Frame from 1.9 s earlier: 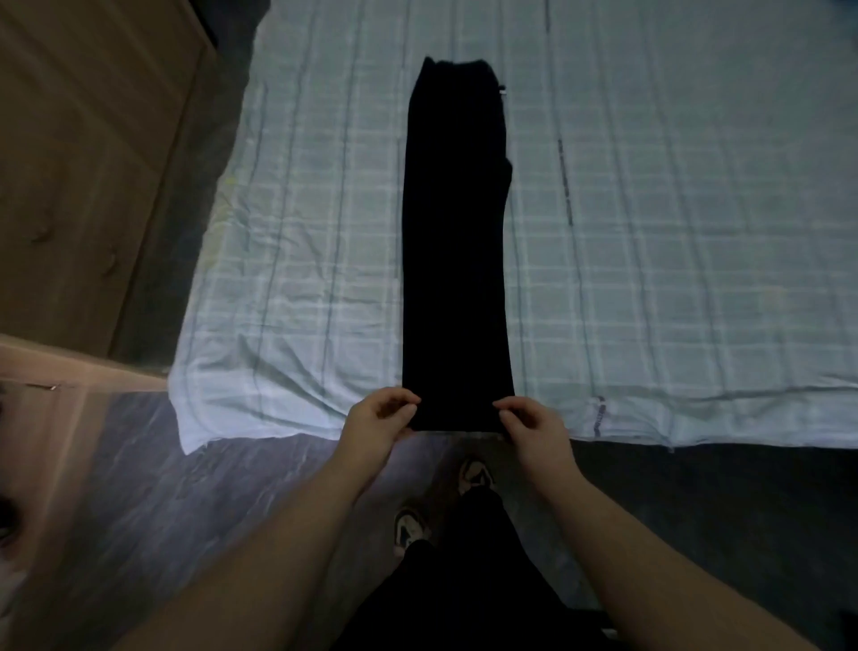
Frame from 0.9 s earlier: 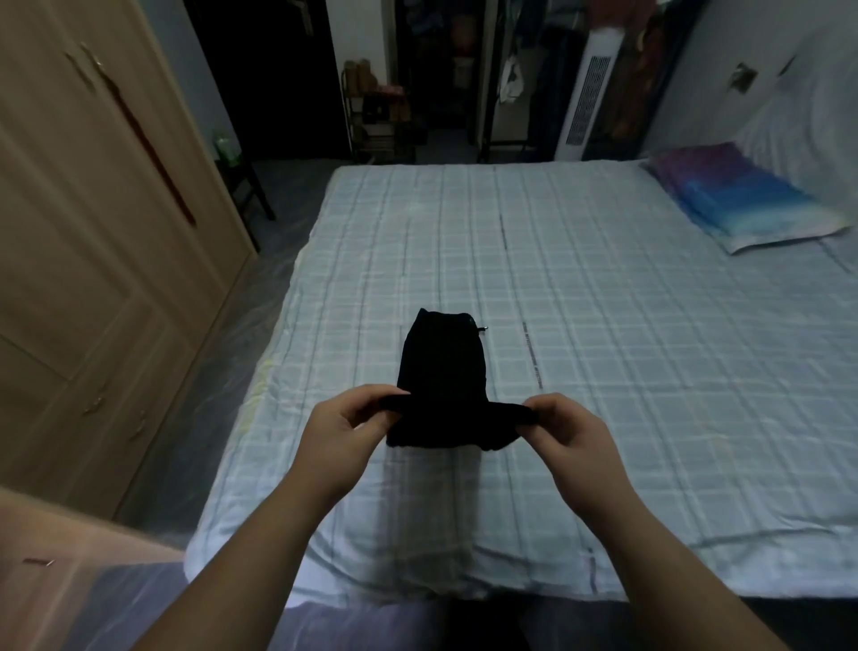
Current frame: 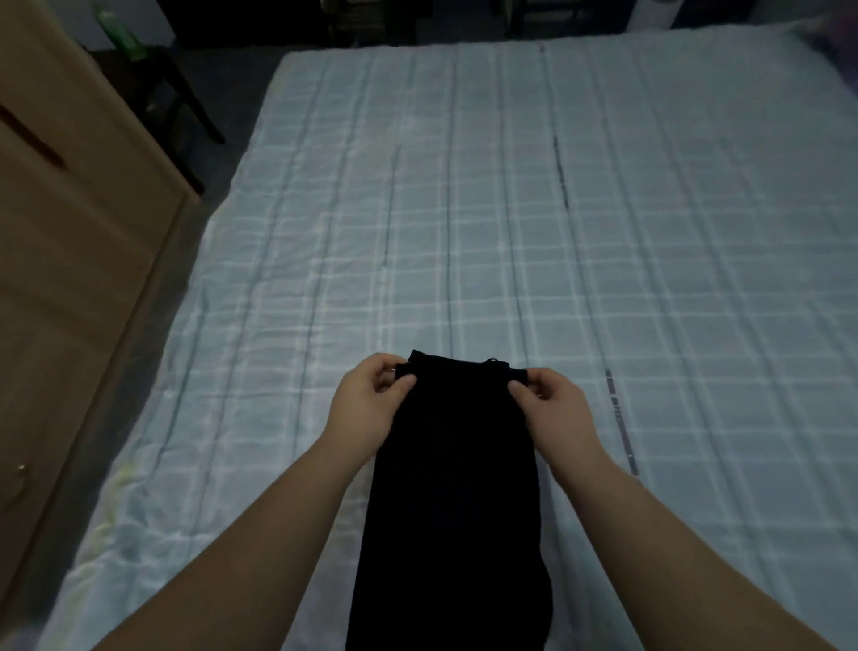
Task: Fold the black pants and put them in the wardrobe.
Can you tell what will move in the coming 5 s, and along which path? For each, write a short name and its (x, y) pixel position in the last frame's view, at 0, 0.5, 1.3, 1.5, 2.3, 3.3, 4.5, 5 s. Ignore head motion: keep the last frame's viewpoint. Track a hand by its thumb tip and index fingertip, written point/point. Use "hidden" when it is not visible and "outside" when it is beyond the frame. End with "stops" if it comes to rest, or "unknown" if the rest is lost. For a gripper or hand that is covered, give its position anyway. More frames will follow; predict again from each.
black pants: (453, 507) (454, 483) (456, 503) (455, 509) (455, 516) (465, 577) (461, 491) (458, 495)
left hand: (411, 377)/(413, 371) (426, 357)/(426, 350) (432, 628)/(440, 573) outside outside outside/(428, 640) (449, 476)/(443, 434) (408, 473)/(388, 443)
right hand: (510, 382)/(505, 382) (496, 372)/(496, 363) (472, 636)/(471, 574) outside outside outside (480, 464)/(482, 422) (500, 474)/(516, 431)

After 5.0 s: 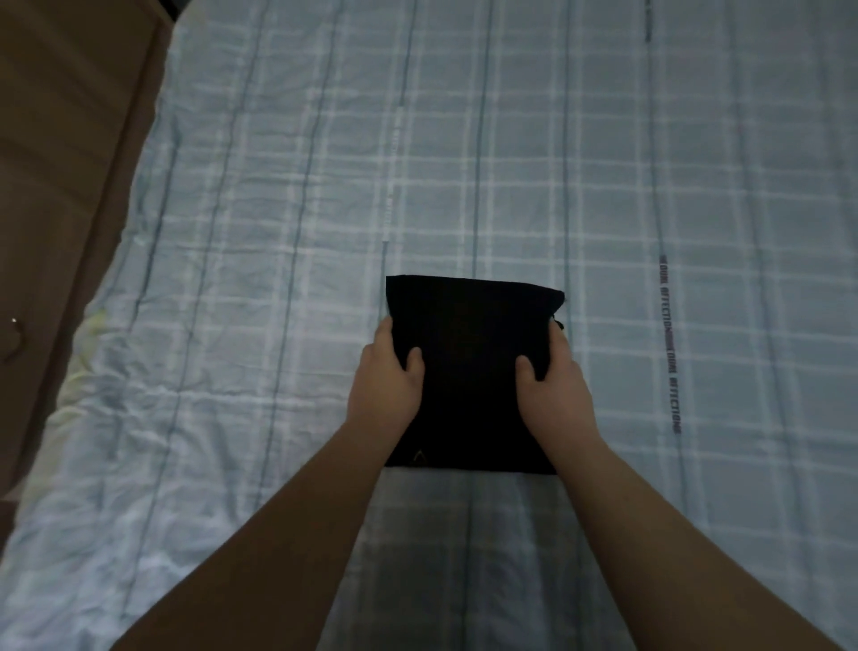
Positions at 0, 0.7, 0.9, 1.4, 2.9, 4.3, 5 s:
black pants: (471, 376) (215, 644) hidden hidden hidden hidden hidden
left hand: (416, 347)/(394, 314) outside unknown
right hand: (522, 357)/(546, 313) outside/(366, 471) unknown

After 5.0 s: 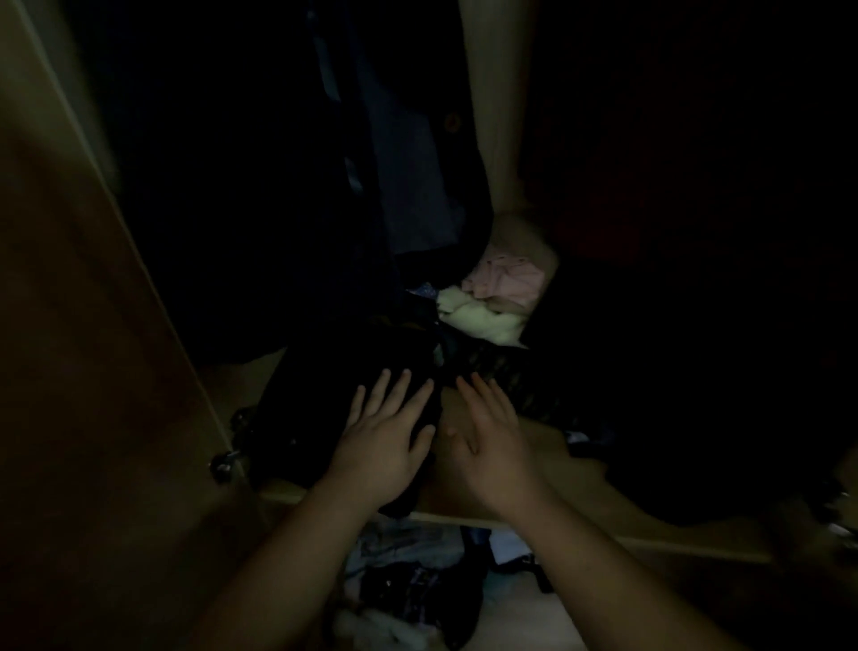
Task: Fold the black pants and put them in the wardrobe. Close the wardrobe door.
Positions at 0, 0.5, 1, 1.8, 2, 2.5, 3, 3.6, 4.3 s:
wooden wardrobe door with brass handle: outside outside outside outside (843, 484) (734, 400) (638, 378) (571, 547) (571, 547)
wooden wardrobe door with brass handle: (80, 403) (80, 403) (80, 403) (80, 403) (80, 403) (80, 403) (80, 403) (80, 403) (29, 459)
left hand: (431, 422)/(429, 375) outside unknown
right hand: (450, 424)/(459, 377) outside unknown

